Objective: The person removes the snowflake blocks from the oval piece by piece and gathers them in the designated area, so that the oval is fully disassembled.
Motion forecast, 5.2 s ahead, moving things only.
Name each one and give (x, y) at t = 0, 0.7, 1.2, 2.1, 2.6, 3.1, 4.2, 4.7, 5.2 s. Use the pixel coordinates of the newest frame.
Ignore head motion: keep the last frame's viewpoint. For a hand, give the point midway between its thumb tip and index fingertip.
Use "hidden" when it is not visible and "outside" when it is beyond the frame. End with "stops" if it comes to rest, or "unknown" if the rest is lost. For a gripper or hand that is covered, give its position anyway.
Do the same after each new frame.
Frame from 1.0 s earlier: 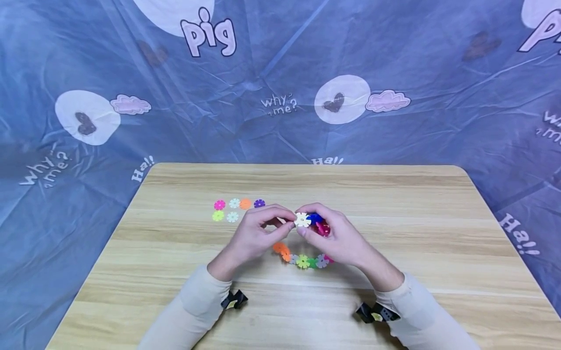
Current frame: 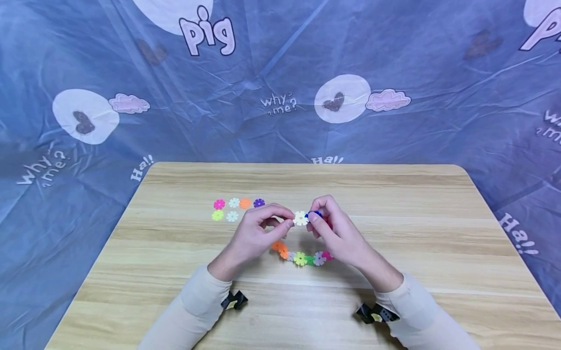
white snowflake block: (301, 218) (300, 214) (301, 217) (297, 219) (294, 218) (293, 219) (294, 222) (292, 225) (284, 213)
blue snowflake block: (313, 215) (313, 211) (314, 214) (310, 216) (307, 216) (306, 217) (306, 220) (305, 224) (310, 218)

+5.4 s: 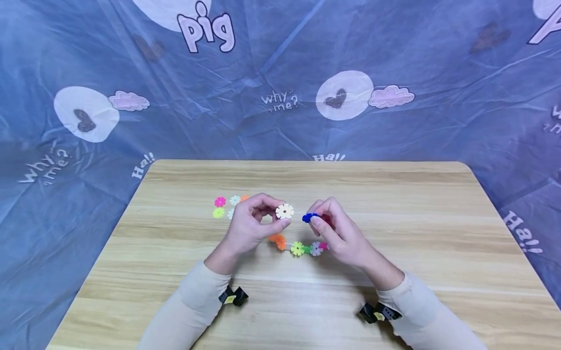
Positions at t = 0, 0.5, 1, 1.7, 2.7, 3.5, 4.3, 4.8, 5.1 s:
white snowflake block: (285, 211) (277, 209) (258, 209) (247, 212) stops
left hand: (289, 218) (282, 214) (264, 212) (252, 214) (250, 216) (271, 217) (295, 221) (305, 224) (304, 225)
right hand: (318, 220) (318, 221) (319, 222) (318, 224) (317, 223) (317, 224) (316, 224) (313, 225) (311, 229)

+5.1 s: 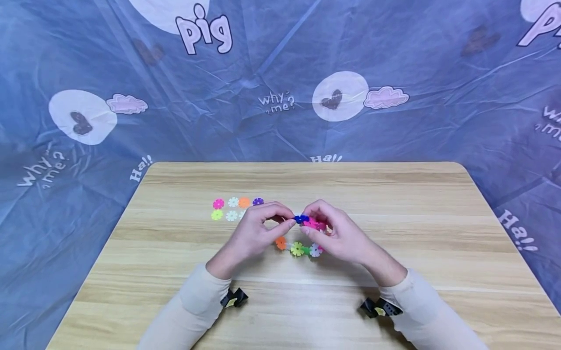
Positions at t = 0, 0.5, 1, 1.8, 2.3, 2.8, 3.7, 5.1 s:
blue snowflake block: (301, 219) (297, 218) (296, 217) (294, 219) (291, 219) (290, 217) (269, 213) (259, 214)
left hand: (301, 224) (298, 224) (297, 223) (301, 226) (299, 226) (297, 225) (271, 215) (260, 215)

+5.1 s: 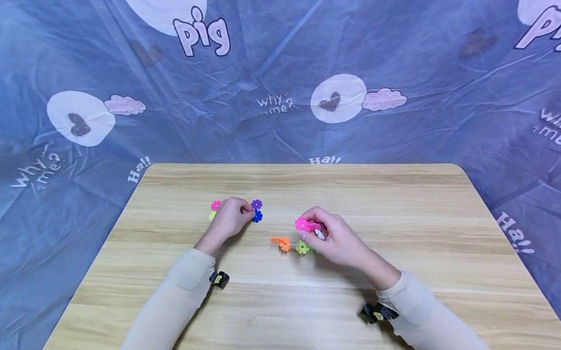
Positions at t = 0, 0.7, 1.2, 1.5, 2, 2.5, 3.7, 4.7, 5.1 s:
bright pink snowflake block: (302, 225) (301, 224) (299, 224) (298, 224) (298, 224) (293, 227) (286, 224) (280, 222) (278, 219)
magenta snowflake block: (314, 227) (313, 225) (312, 226) (311, 226) (310, 227) (305, 229) (298, 224) stops
left hand: (258, 216) (258, 214) (265, 217) (275, 222) (290, 225) (292, 229) (293, 231) (288, 228) (284, 224)

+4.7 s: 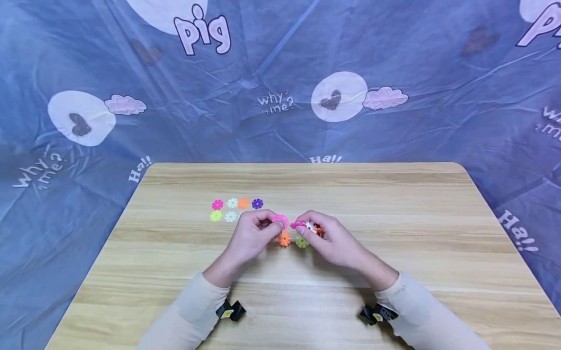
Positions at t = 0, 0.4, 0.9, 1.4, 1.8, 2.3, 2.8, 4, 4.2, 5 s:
bright pink snowflake block: (281, 222) (279, 218) (272, 210) (266, 204) stops
left hand: (290, 228) (285, 224) (275, 215) (268, 205) (271, 204) (271, 202) (269, 202) (277, 214) (283, 221) (297, 231)

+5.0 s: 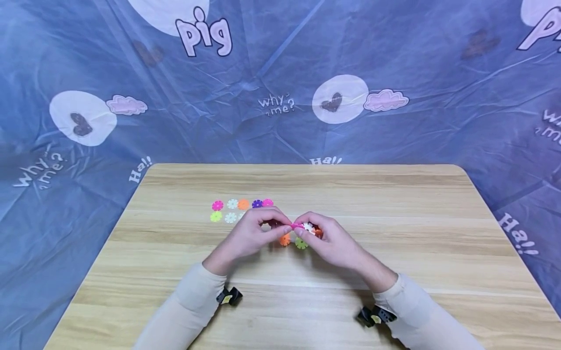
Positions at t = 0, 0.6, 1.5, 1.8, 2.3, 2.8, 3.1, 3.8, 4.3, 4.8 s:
magenta snowflake block: (296, 225) (292, 223) (288, 226) (287, 226) (285, 227) (280, 218) (276, 212) (272, 213) stops
left hand: (297, 230) (291, 227) (297, 233) (296, 235) (295, 235) (289, 223) (282, 215) (275, 214) (273, 220) (270, 218)

